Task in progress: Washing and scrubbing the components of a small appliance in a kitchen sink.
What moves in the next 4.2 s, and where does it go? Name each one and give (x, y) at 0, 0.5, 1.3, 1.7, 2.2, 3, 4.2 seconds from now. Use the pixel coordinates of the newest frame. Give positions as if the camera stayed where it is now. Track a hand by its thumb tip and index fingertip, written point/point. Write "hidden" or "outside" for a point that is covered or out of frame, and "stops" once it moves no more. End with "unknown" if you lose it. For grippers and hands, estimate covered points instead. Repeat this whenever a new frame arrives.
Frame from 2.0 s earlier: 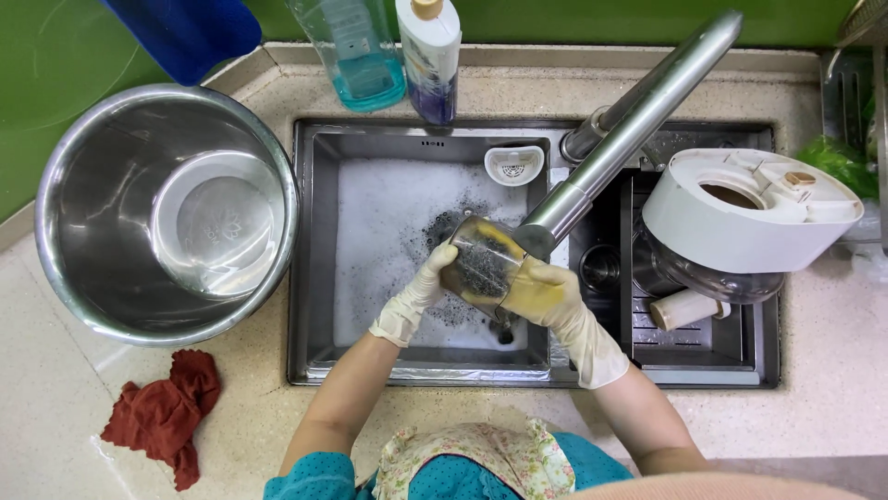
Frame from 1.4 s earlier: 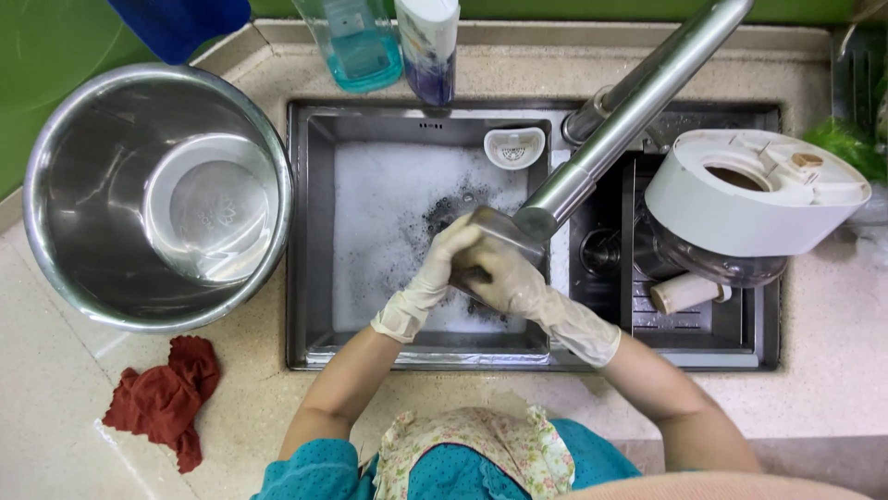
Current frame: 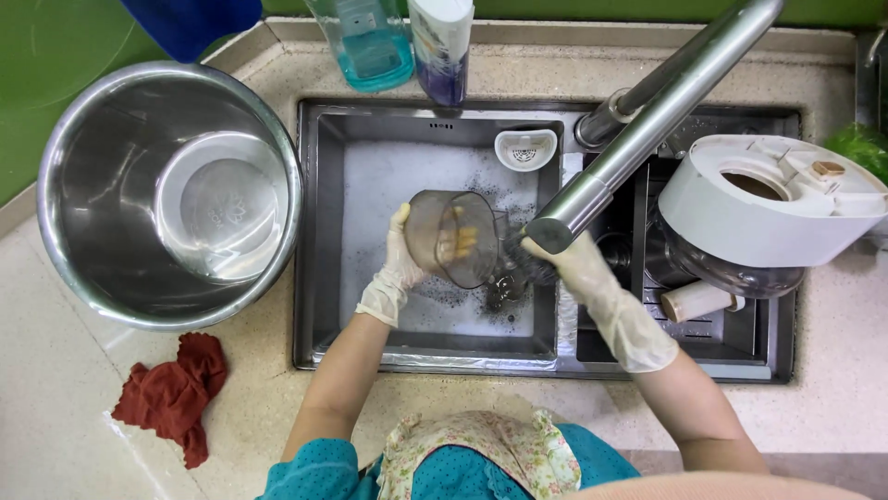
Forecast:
clear plastic juicer cup: (452, 237) (513, 246) (486, 217) (483, 227) (500, 262) (774, 352) (754, 344)
left hand: (403, 200)/(459, 209) (477, 186)/(540, 209) (440, 182)/(485, 186) (447, 191)/(495, 200) (531, 270)/(486, 210) (505, 298)/(491, 262) (424, 243)/(412, 229)
right hand: (525, 245)/(523, 241) (648, 139)/(647, 133) (569, 142)/(583, 135) (534, 212)/(520, 205) (585, 207)/(635, 151) (740, 365)/(834, 390) (446, 257)/(434, 231)

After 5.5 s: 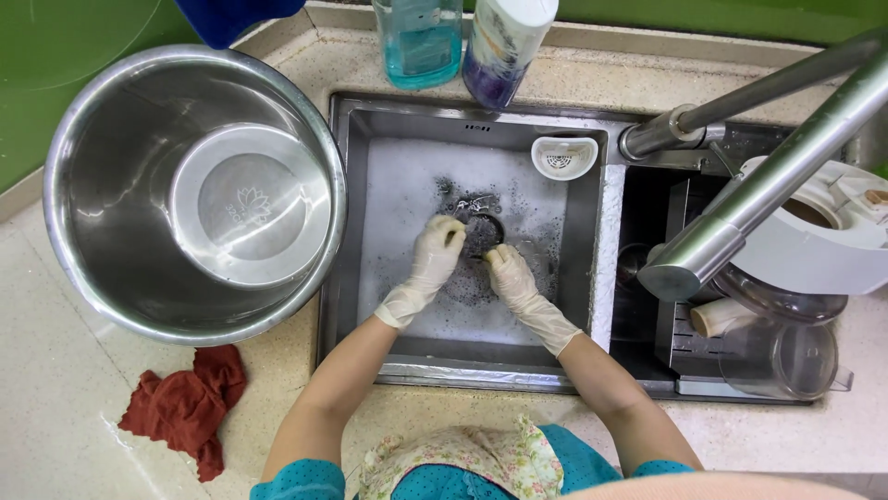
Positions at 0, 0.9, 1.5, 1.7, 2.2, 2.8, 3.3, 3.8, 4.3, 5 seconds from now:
round metal drain strainer: (479, 233) (488, 286) (516, 310) (533, 335) outside (614, 479) (569, 429) (605, 466) outside (441, 380)
green plastic trash bag: (598, 429) (598, 429) (598, 429) (598, 429) (598, 429) (613, 439) (614, 442) (611, 446) outside hidden
left hand: (463, 233)/(463, 229) (469, 286)/(472, 260) (486, 352)/(484, 314) (496, 396)/(508, 364) outside (577, 447)/(578, 444) (568, 450)/(573, 433) (566, 454)/(559, 429) outside (426, 382)/(425, 361)
right hand: (493, 264)/(488, 256) (556, 279)/(534, 259) (548, 307)/(534, 290) (569, 330)/(554, 315) outside (636, 475)/(621, 460) (564, 426)/(581, 425) (631, 464)/(613, 453) outside (495, 387)/(506, 354)

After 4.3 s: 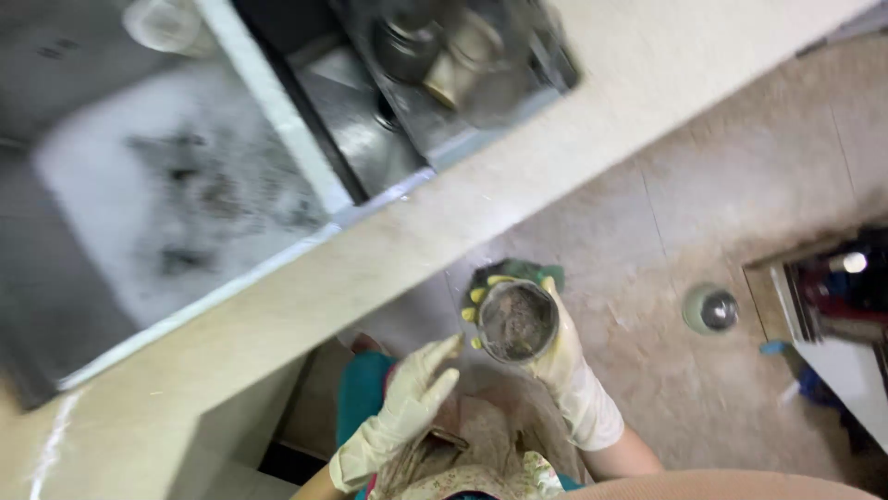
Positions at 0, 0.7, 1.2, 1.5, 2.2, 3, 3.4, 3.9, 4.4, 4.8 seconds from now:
round metal drain strainer: (516, 321) (89, 247) (49, 134) (51, 120) (93, 88) (81, 96) (56, 86) (107, 75) hidden hidden
left hand: (451, 373)/(450, 336) (56, 264)/(55, 235) (34, 151)/(44, 147) (38, 139)/(55, 137) (82, 108)/(93, 111) (71, 116)/(80, 107) (52, 116)/(28, 103) (94, 96)/(62, 73) (135, 88)/(138, 85) (61, 89)/outside
right hand: (553, 280)/(496, 283) (147, 203)/(160, 147) (166, 214)/(175, 194) (184, 74)/(190, 67) (153, 81)/(162, 83) (178, 79)/(173, 72) (149, 105)/(177, 99) (209, 144)/(208, 143) (85, 108)/(87, 100) (186, 124)/(191, 111)

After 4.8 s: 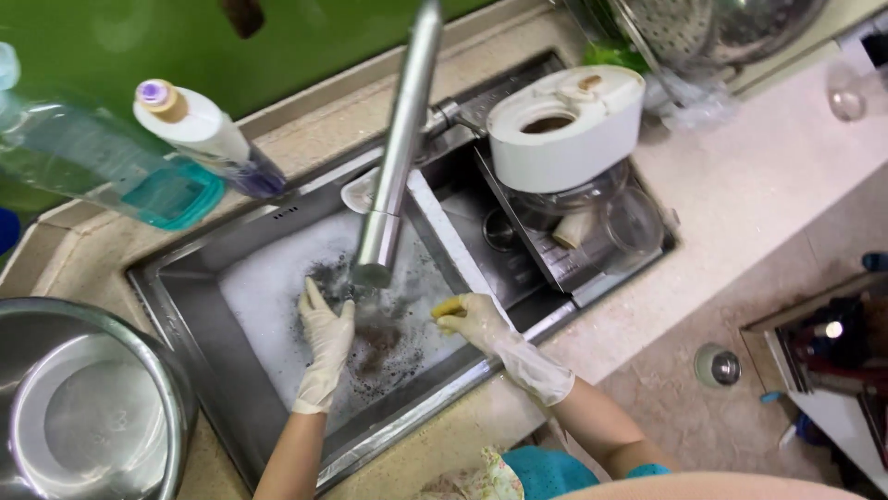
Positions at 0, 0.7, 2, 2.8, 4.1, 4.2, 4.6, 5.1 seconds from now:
metal faucet lever: (470, 125) (470, 125) (470, 125) (470, 125) (470, 125) (470, 125) (470, 125) (448, 132)
left hand: (353, 303)/(301, 278) (381, 330)/(349, 311) (414, 320)/(390, 299) (552, 416)/(540, 393) (360, 237)/(369, 233) (348, 241)/(357, 236) (345, 268)/(357, 265) (382, 294)/(384, 286)
right hand: (441, 321)/(438, 313) (683, 387)/(684, 378) (591, 368)/(590, 369) (451, 329)/(439, 274) (375, 250)/(379, 240) (365, 258)/(366, 241) (342, 277)/(344, 291) (424, 167)/(436, 157)

